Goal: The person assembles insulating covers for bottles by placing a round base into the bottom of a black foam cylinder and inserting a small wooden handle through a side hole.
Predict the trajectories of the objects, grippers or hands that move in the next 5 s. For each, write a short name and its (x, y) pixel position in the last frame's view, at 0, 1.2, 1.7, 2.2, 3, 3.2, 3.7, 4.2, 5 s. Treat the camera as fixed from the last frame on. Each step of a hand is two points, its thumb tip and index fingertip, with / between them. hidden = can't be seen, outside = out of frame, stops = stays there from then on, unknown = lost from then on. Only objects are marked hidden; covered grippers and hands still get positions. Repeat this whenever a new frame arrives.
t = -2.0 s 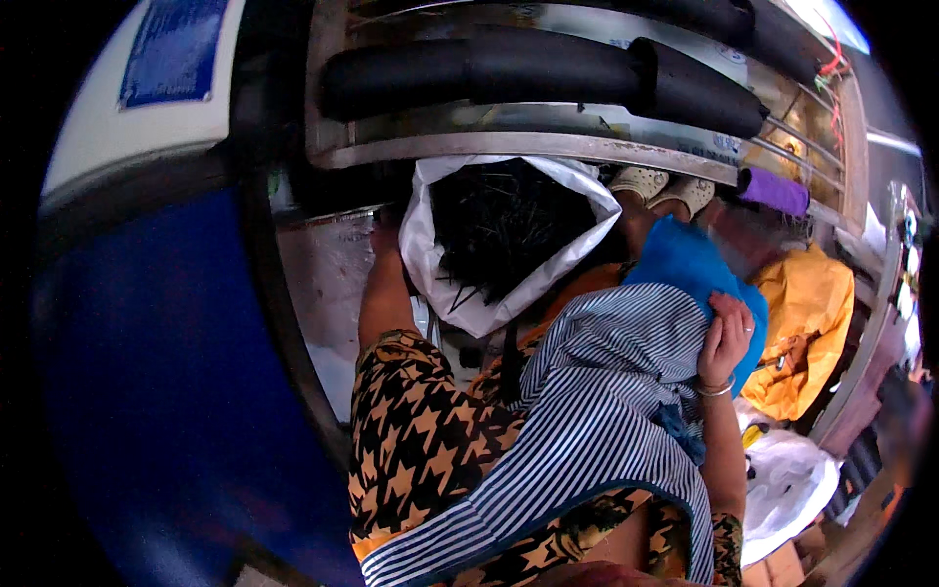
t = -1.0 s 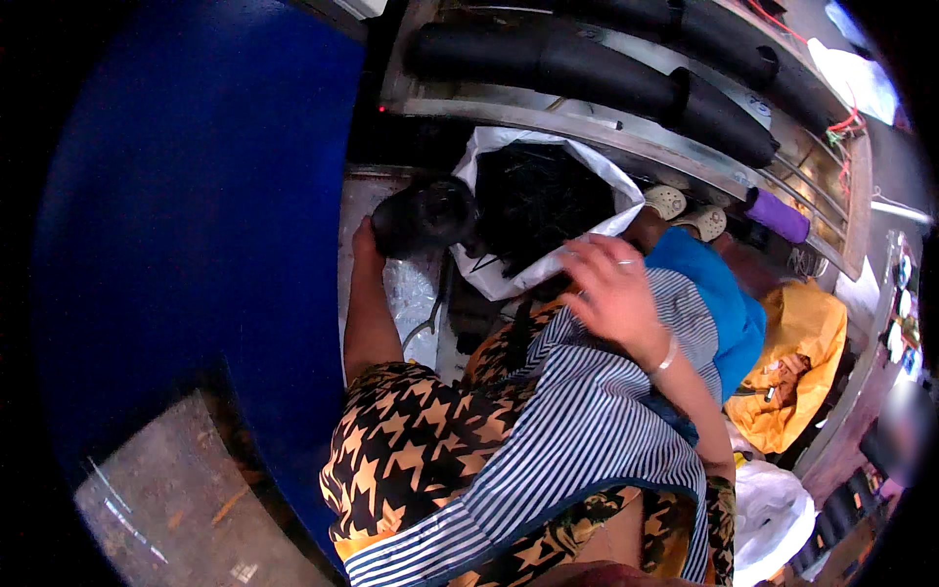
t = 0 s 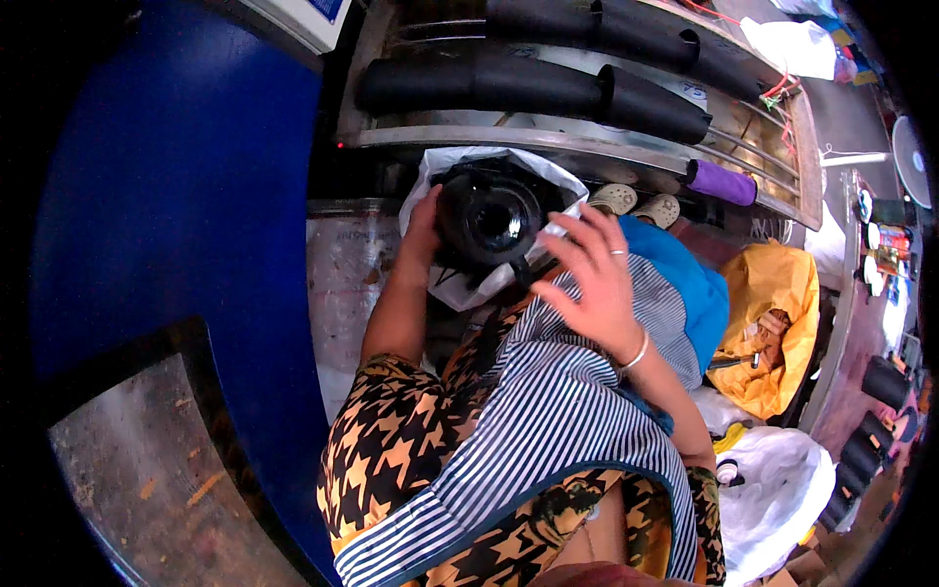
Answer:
black cylindrical bottle shell: (491, 214) outside outside outside (668, 36) stops
black cylindrical bottle shell: (653, 106) (653, 106) (653, 106) (653, 106) (665, 86) (690, 70) (694, 95) (692, 87) (656, 116)
left hand: (436, 184)/(452, 186) outside outside outside (710, 91)/(721, 80) (727, 66)/(730, 43) (735, 71)/(730, 38) (730, 73)/(740, 47) (724, 105)/(728, 41)
right hand: (543, 284)/(551, 240) (619, 280)/(626, 284) (611, 279)/(618, 281) (605, 281)/(611, 284) (620, 283)/(621, 284) (614, 284)/(615, 284) (600, 276)/(601, 277) (612, 282)/(612, 282) (624, 296)/(620, 288)

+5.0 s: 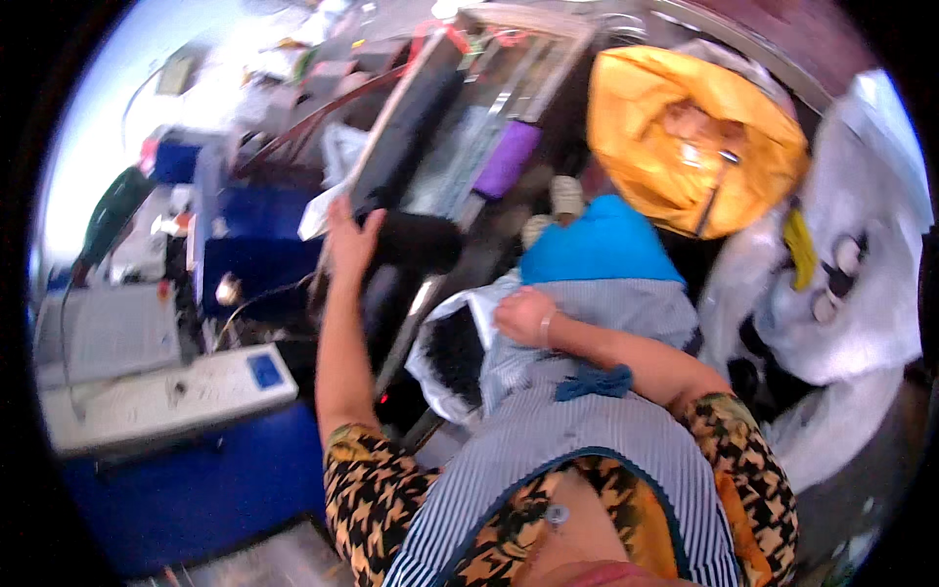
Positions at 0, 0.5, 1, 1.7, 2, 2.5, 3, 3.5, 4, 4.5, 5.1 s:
black cylindrical bottle shell: (409, 241) (407, 243) (401, 234) (408, 229) (383, 230) (396, 241) (407, 248) (418, 257) (433, 209) (576, 272) (570, 276)
yellow and grey cloth: (798, 247) (798, 247) (797, 246) (369, 277) (388, 248) (435, 187) (426, 209) (462, 231) (508, 249) (767, 214) (761, 221)
left hand: (383, 213)/(347, 194) (379, 202)/(367, 207) (373, 216)/(360, 209) (381, 309)/(363, 305) (382, 315)/(357, 311) (449, 313)/(414, 314) (346, 330)/(361, 310) (384, 295)/(407, 278) (410, 272)/(428, 254) (498, 291)/(491, 271) (496, 292)/(485, 275)
right hand: (499, 329)/(503, 323) (735, 217)/(743, 209) (810, 233)/(800, 229) (400, 313)/(371, 288) (423, 329)/(410, 305) (403, 176)/(430, 165) (414, 180)/(413, 185) (459, 184)/(411, 209) (497, 253)/(492, 232) (755, 232)/(759, 214) (695, 139)/(700, 130)

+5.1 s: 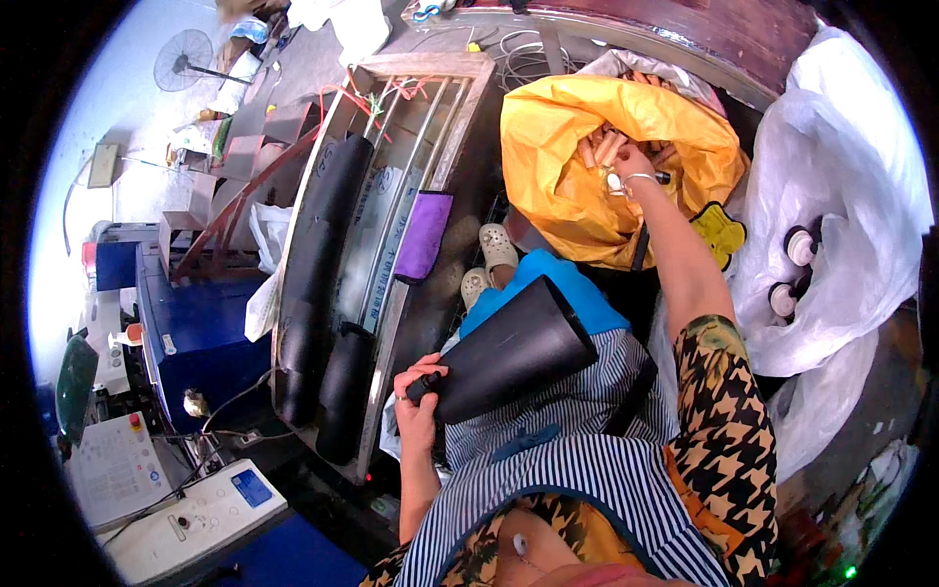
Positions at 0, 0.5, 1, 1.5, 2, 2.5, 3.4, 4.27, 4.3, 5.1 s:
black cylindrical bottle shell: (511, 352) (522, 348) (525, 360) (559, 406) (532, 359) (527, 356) (504, 375) (470, 405) (470, 406) (473, 396)
small wooden handle: hidden (616, 288) (560, 322) (511, 351) (470, 373) (458, 367) (434, 379) (394, 401) (392, 400) (493, 465)
round black base: hidden hidden hidden hidden hidden hidden (578, 308) (567, 347) (567, 348) (577, 335)
left hand: (440, 394)/(427, 375) (456, 380)/(448, 362) (473, 410)/(454, 391) (490, 408)/(473, 396) (455, 395)/(437, 377) (448, 391)/(430, 373) (415, 416)/(407, 389) (374, 437)/(366, 407) (371, 436)/(364, 403) (432, 475)/(431, 465)
right hand: (615, 160)/(620, 147) (613, 293)/(631, 266) (474, 415)/(462, 397) (463, 428)/(480, 400) (663, 336)/(666, 335) (724, 336)/(730, 338) (601, 331)/(592, 283) (591, 396)/(583, 317) (592, 401)/(584, 322) (602, 330)/(562, 294)

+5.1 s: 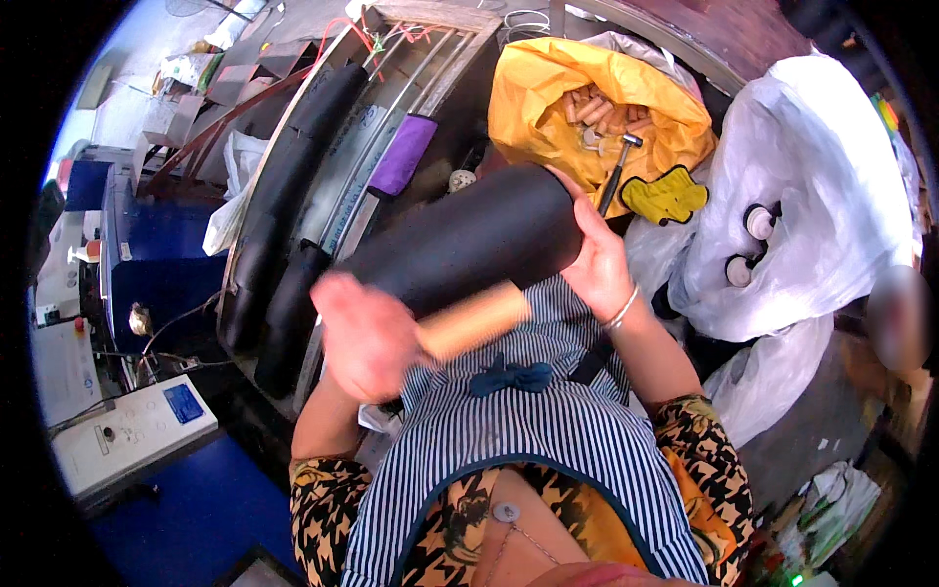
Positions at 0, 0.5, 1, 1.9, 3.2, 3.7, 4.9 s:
black cylindrical bottle shell: (462, 242) (512, 244) (445, 238) (442, 220) (449, 220) (435, 205) (422, 207)
small wooden handle: (472, 321) (440, 263) (378, 236) (402, 266) (411, 271) (414, 260) (422, 263)
round black base: (565, 213) (579, 182) (487, 156) hidden hidden hidden hidden
black and white screw lid: hidden hidden hidden hidden hidden (499, 230) (479, 201)
left hand: (401, 329)/(404, 313) (422, 303)/(419, 284) (374, 268)/(372, 259) (404, 278)/(419, 274) (421, 275)/(433, 273) (430, 250)/(445, 249) (440, 245)/(455, 241)
right hand: (591, 203)/(554, 178) (611, 199)/(580, 168) (668, 306)/(673, 308) (655, 330)/(669, 318) (649, 330)/(665, 312) (525, 248)/(498, 209) (485, 228)/(480, 158)

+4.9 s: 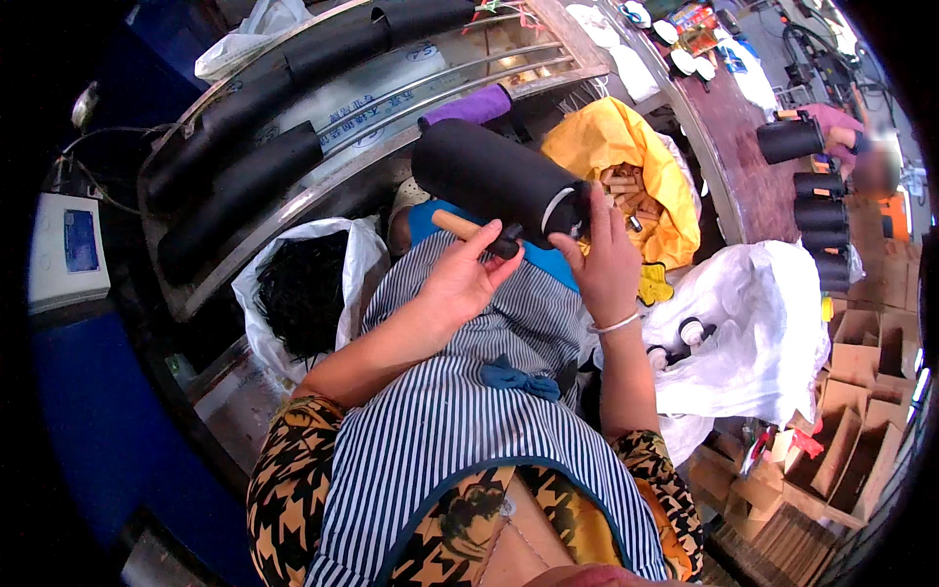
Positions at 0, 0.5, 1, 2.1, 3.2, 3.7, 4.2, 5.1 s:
left hand: (493, 223)/(499, 225) (491, 224)/(494, 227) (488, 221)/(490, 224) (482, 218)/(483, 220) (487, 219)/(492, 219) (480, 217)/(482, 218) (479, 221)/(483, 222) (485, 217)/(491, 219)
right hand: (556, 236)/(598, 183) (580, 247)/(555, 218) (551, 251)/(579, 190) (550, 247)/(560, 187) (567, 253)/(556, 220) (564, 246)/(561, 196) (545, 234)/(587, 226) (576, 251)/(551, 227)

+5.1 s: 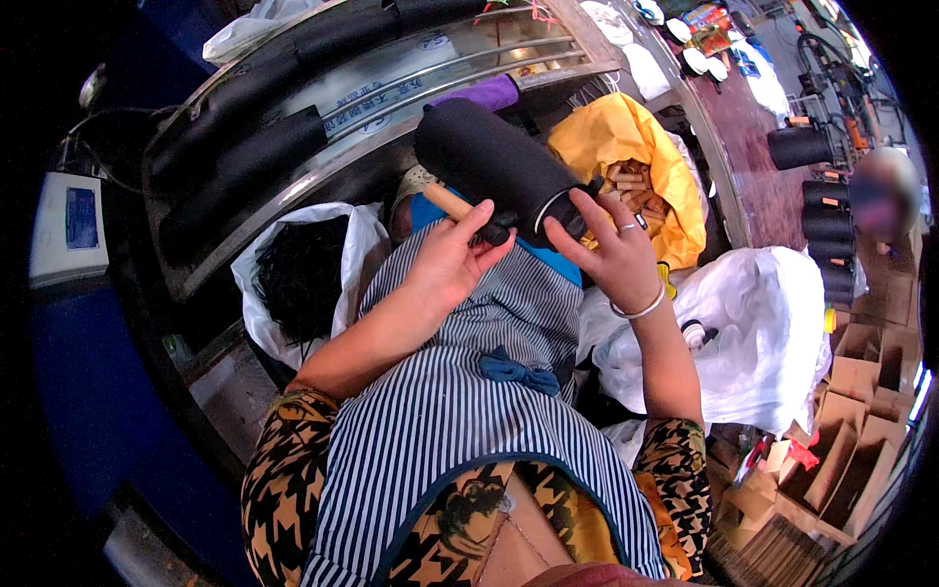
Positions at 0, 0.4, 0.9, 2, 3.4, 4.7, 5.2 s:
black cylindrical bottle shell: (496, 166) (500, 160) (477, 131) (431, 185) (643, 186) hidden hidden
black and white screw lid: (566, 214) (579, 209) (579, 190) hidden (745, 208) hidden hidden
left hand: (487, 204)/(494, 207) (498, 210)/(502, 211) (499, 206)/(498, 198) (459, 174)/(443, 137) (637, 305)/(672, 275) (304, 341)/(306, 344) (293, 294)/(291, 293)
right hand: (579, 243)/(554, 216) (558, 223)/(612, 183) (557, 217)/(589, 186) (811, 288)/(823, 225) (710, 258)/(691, 243) (410, 245)/(402, 237) (419, 229)/(414, 222)

